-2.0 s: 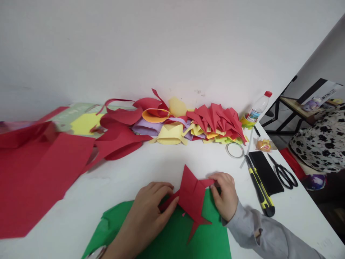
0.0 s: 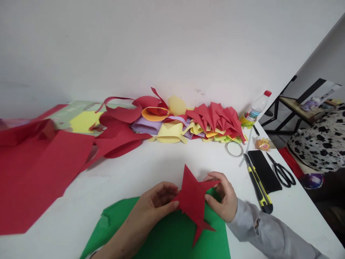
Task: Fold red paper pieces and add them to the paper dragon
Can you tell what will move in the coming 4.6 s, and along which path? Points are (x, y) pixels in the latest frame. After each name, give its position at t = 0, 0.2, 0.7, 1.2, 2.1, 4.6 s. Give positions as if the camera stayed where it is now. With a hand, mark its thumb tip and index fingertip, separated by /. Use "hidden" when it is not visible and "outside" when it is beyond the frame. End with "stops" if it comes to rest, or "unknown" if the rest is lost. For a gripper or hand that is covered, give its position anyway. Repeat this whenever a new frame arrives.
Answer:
red origami star-shaped piece: (192, 199) (192, 197) (193, 192) (193, 190) (194, 183) (190, 195)
left hand: (183, 201)/(177, 193) (184, 202)/(180, 192) (186, 201)/(188, 197) (185, 200)/(184, 195) (170, 182)/(164, 177) (185, 203)/(188, 202)
right hand: (205, 197)/(208, 176) (204, 196)/(208, 177) (209, 186)/(213, 171) (208, 185)/(212, 172) (209, 182)/(214, 178) (207, 190)/(210, 183)

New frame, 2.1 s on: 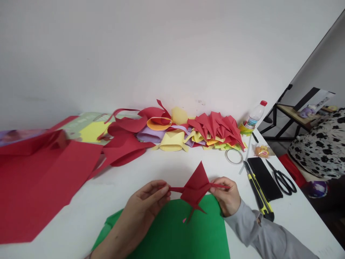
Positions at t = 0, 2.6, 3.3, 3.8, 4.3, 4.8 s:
red origami star-shaped piece: (196, 190) (191, 202) (189, 200) (190, 205) (190, 207) (187, 213)
left hand: (173, 189)/(167, 185) (187, 210)/(189, 209) (188, 205)/(188, 216) (180, 226)/(188, 218) unknown
right hand: (210, 189)/(215, 185) (208, 196)/(211, 190) (206, 195)/(207, 190) (202, 201)/(202, 196) (201, 203)/(201, 200) (197, 218)/(193, 213)

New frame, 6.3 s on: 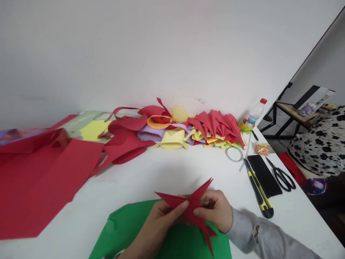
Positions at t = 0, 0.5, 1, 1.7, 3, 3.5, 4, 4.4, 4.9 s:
red origami star-shaped piece: (191, 206) (189, 206) (190, 204) (191, 204) (192, 198) (193, 191) stops
left hand: (192, 204)/(193, 210) (181, 190)/(181, 209) (180, 191)/(182, 201) (197, 209)/(195, 221) (202, 227)/(201, 225) (196, 209)/(194, 210) (189, 202)/(184, 202) (190, 200)/(188, 201) (188, 198)/(188, 201)
right hand: (192, 216)/(194, 211) (192, 218)/(199, 212) (194, 220)/(197, 213) (198, 205)/(196, 205) (197, 207)/(198, 207) (200, 193)/(206, 204) (204, 194)/(205, 204) (202, 197)/(200, 199) (203, 196)/(197, 198)

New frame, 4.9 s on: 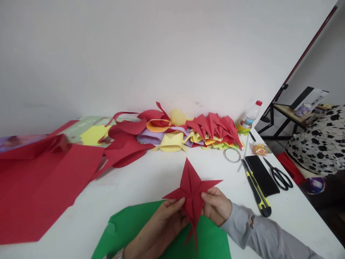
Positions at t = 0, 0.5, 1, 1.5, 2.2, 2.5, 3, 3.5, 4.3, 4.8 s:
red origami star-shaped piece: (191, 194) (192, 193) (191, 199) (196, 193) (197, 191) (196, 192) (195, 192) (186, 198) (182, 190) (184, 193)
left hand: (187, 198)/(187, 202) (189, 199)/(190, 197) (195, 210)/(189, 218) (194, 216)/(198, 199) (201, 214)/(199, 219) (203, 216)/(199, 226) (203, 215)/(200, 219) unknown
right hand: (201, 195)/(196, 198) (200, 193)/(197, 196) (192, 202)/(191, 208) (212, 210)/(195, 209) (200, 193)/(201, 200) (198, 196)/(200, 202) (197, 198)/(201, 199) (196, 201)/(198, 201) (194, 206)/(194, 205) (192, 207)/(196, 207)

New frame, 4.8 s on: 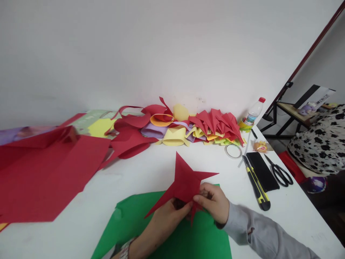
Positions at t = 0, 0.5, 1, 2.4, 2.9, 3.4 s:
red origami star-shaped piece: (186, 184) (188, 182) (190, 184) (187, 181) (199, 177) (196, 179)
left hand: (193, 201)/(190, 211) (198, 202)/(196, 206) (196, 206)/(198, 209) (198, 203)/(195, 204) (192, 198)/(192, 193) (197, 196)/(194, 191)
right hand: (193, 197)/(197, 198) (196, 198)/(197, 196) (196, 204)/(193, 198) (194, 203)/(196, 189) (195, 194)/(200, 193) (195, 196)/(206, 193)

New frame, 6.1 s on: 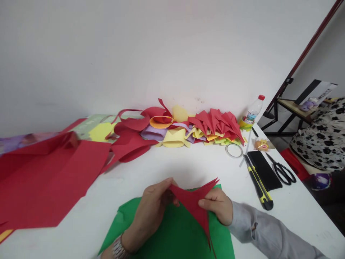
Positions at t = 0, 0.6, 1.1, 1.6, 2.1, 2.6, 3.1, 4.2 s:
red origami star-shaped piece: (194, 201) (198, 197) (196, 195) (195, 194) (197, 195) (201, 190) (195, 194) (194, 198)
left hand: (175, 177)/(178, 196) (188, 192)/(192, 186) (197, 200)/(197, 208) (197, 200)/(197, 208) (198, 198)/(195, 211) (199, 216)/(212, 208) (200, 225)/(209, 221) (204, 231)/(211, 228)
right hand: (198, 202)/(202, 216) (202, 196)/(198, 205) (199, 197)/(203, 205) (198, 198)/(206, 191) (196, 195)/(208, 197) (201, 193)/(208, 193) (193, 195)/(204, 198) (194, 201)/(200, 202)

